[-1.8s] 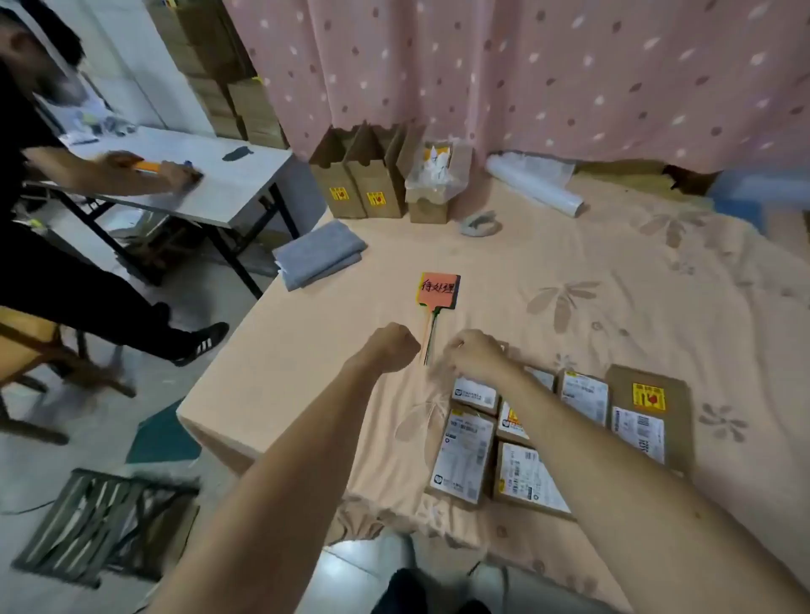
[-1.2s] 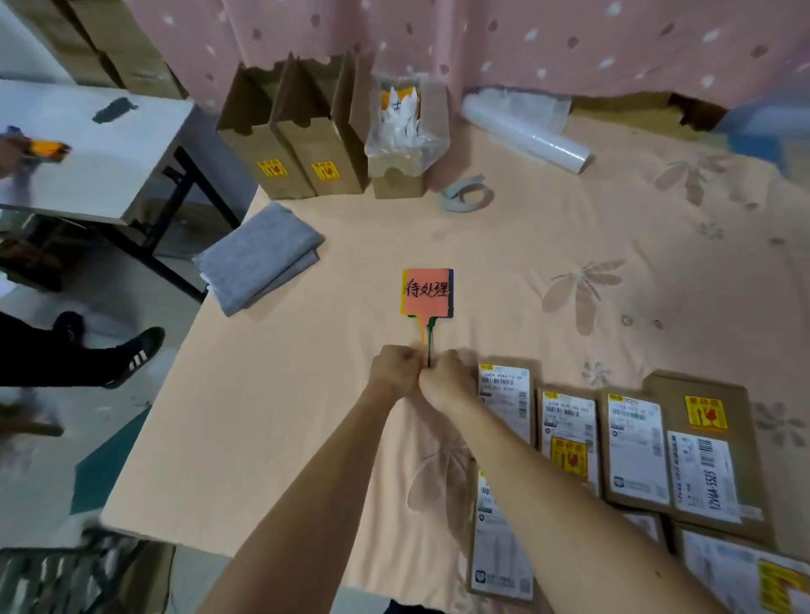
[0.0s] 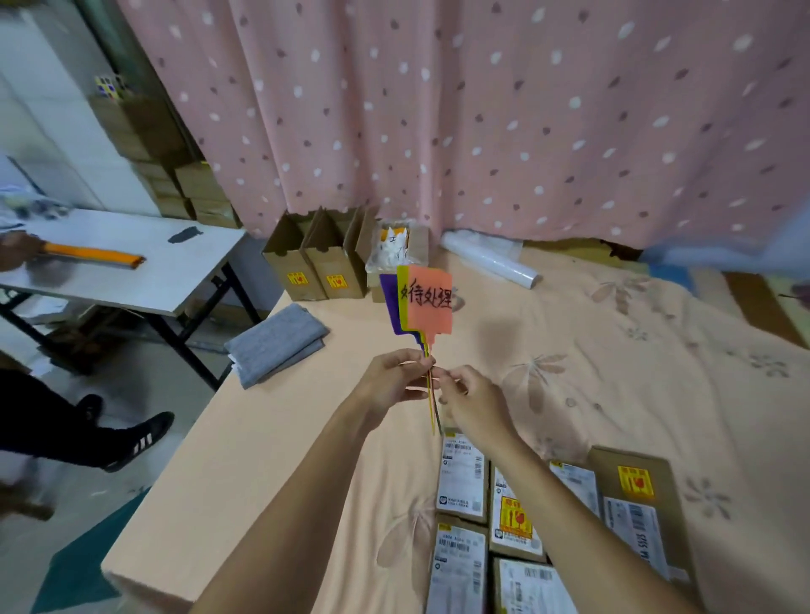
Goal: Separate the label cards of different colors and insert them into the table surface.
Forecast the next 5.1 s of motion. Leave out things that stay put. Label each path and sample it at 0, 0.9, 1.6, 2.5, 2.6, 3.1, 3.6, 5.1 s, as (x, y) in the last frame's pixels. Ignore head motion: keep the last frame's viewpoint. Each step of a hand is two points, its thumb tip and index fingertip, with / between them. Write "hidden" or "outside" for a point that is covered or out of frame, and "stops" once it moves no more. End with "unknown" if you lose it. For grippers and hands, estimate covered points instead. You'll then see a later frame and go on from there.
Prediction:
orange-red label card: (430, 301) (437, 320) (418, 350) stops
yellow label card: (405, 299) (409, 316) (339, 334) (394, 298) (408, 290) (523, 285) (614, 304) (504, 362)
green label card: hidden hidden (360, 361) (416, 329) (430, 323) (488, 314) (556, 303) (412, 351)
purple label card: (391, 303) (389, 325) (311, 344) (361, 304) (374, 296) (487, 286) (564, 315) (389, 354)
left hand: (431, 360)/(433, 363) (425, 379)/(431, 381) (353, 379)/(355, 383) (400, 350)/(404, 353) (413, 344)/(416, 348) (514, 357)/(520, 360) (614, 378)/(621, 382) (425, 396)/(429, 401)
right hand: (439, 374)/(437, 389) (429, 367)/(424, 374) (413, 373)/(410, 372) (401, 343)/(397, 345) (411, 340)/(407, 342) (517, 340)/(523, 350) (620, 361)/(606, 376) (509, 391)/(503, 395)

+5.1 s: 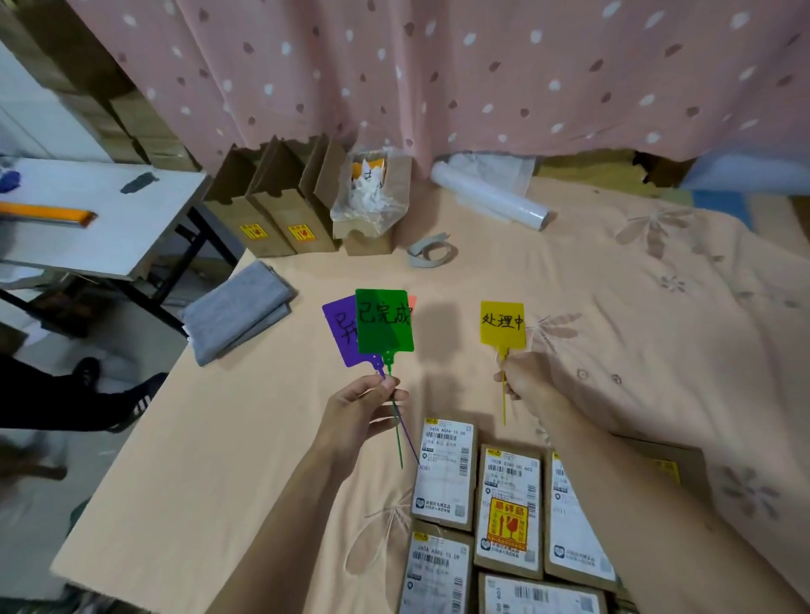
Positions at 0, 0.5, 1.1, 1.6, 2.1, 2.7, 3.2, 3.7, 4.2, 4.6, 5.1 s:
green label card: (383, 320) (462, 254) (795, 243) (767, 294) (664, 305) (630, 325) stops
purple label card: (346, 330) (414, 261) (676, 239) (663, 284) (575, 312) (560, 321) (778, 234) outside outside outside (795, 354)
left hand: (393, 381)/(399, 386) (475, 328)/(480, 332) outside outside (699, 393)/(702, 399) (663, 389)/(661, 393) outside outside outside outside outside
right hand: (507, 361)/(499, 367) (535, 335)/(530, 360) outside outside (704, 372)/(689, 381) (698, 390)/(685, 393) outside outside outside outside outside

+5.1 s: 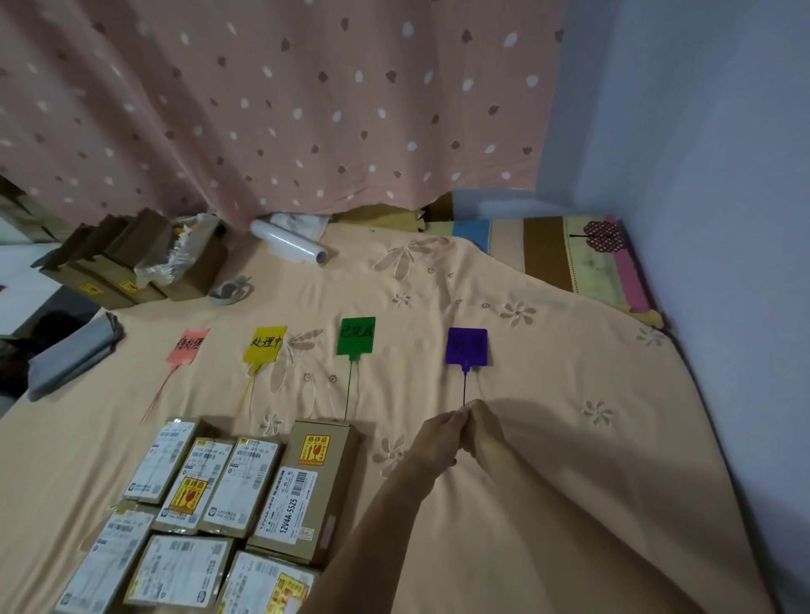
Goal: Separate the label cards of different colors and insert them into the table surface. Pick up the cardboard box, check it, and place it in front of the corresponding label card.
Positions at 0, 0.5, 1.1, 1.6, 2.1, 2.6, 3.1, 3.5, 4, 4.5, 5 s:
slim cardboard box with handwriting: (106, 560) (106, 560) (106, 560) (106, 560) (114, 563) (116, 563) (34, 477) outside outside outside outside
left hand: (463, 408)/(475, 423) (417, 386)/(426, 392) (158, 477)/(171, 482) (49, 525)/(64, 532) (42, 607)/(70, 580) (42, 603)/(72, 595) outside outside outside outside outside
right hand: (470, 412)/(457, 423) (434, 378)/(422, 394) (199, 467)/(194, 481) (98, 547)/(109, 554) outside outside outside/(3, 535) outside outside outside outside

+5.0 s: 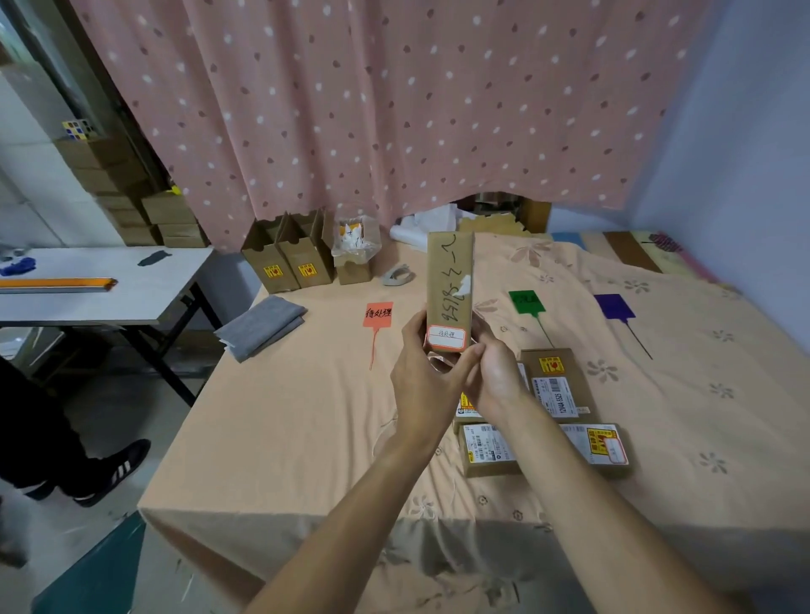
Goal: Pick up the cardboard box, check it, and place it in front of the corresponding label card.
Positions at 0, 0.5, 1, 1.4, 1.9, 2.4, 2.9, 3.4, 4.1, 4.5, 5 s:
slim cardboard box with handwriting: (449, 290) (425, 309) (420, 301) (406, 282) (410, 288) (413, 296) stops
small cardboard box with white label: (432, 388) (432, 388) (432, 388) (432, 388) (432, 388) (432, 388) (432, 388) (427, 382) (419, 390) (450, 297) (489, 260)
left hand: (479, 346)/(430, 306) (417, 352)/(397, 343) (422, 326)/(415, 324) (421, 308)/(403, 306) (420, 307)/(403, 306) (403, 312)/(404, 315) (397, 373)/(405, 378) (412, 401)/(404, 405) (414, 400)/(415, 413) (450, 327)/(446, 330) (546, 295)/(487, 287)
right hand: (470, 324)/(448, 310) (441, 345)/(427, 343) (436, 328)/(430, 322) (417, 298)/(410, 301) (418, 303)/(413, 308) (424, 303)/(426, 315) (442, 375)/(455, 382) (432, 398)/(431, 408) (435, 392)/(434, 399) (475, 316)/(477, 315) (524, 300)/(499, 298)

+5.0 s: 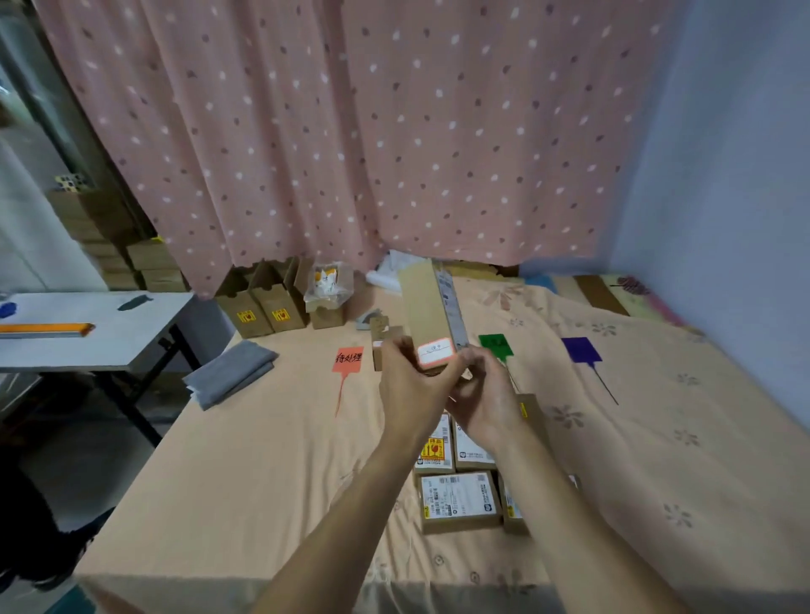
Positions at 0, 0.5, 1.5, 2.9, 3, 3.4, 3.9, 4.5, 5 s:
small cardboard box with white label: (433, 313) (452, 317) (418, 368) (454, 326) (454, 325) (455, 333) stops
left hand: (471, 353)/(420, 342) (498, 371)/(432, 344) (415, 408)/(391, 396) (461, 340)/(447, 342) (461, 340)/(449, 342) (459, 343)/(433, 345) (422, 404)/(402, 402) (418, 464)/(403, 461) (421, 457)/(422, 474)
right hand: (459, 355)/(437, 352) (475, 355)/(441, 351) (432, 405)/(423, 401) (460, 321)/(452, 328) (459, 322)/(451, 329) (469, 334)/(477, 341) (462, 391)/(467, 407) (435, 451)/(441, 450) (430, 454)/(431, 453)

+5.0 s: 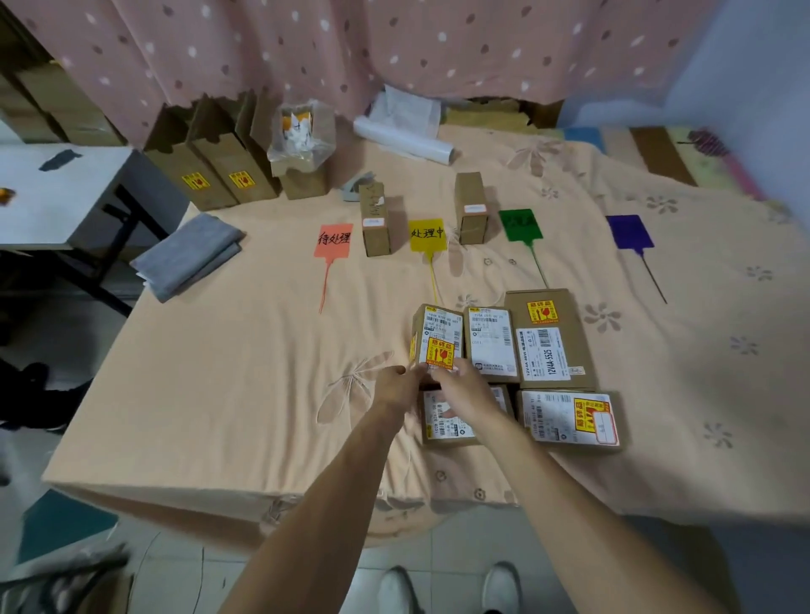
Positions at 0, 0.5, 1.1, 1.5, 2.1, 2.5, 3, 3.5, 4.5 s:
small cardboard box with fragile stickers: (438, 339) (434, 249) (474, 129) (517, 105) (478, 128) (481, 228) (574, 241) (632, 174) (571, 199)
left hand: (423, 366)/(424, 384) (415, 285)/(426, 294) (534, 201)/(455, 175) (641, 217)/(490, 144) (575, 216)/(453, 170) (520, 311)/(452, 270) (617, 309)/(567, 273) (683, 207)/(645, 197) (585, 207)/(558, 217)
right hand: (435, 368)/(436, 365) (458, 277)/(462, 272) (544, 160)/(504, 153) (578, 171)/(493, 172) (542, 182)/(478, 184) (509, 279)/(481, 268) (623, 260)/(602, 244) (682, 176)/(660, 177) (598, 203)/(594, 208)

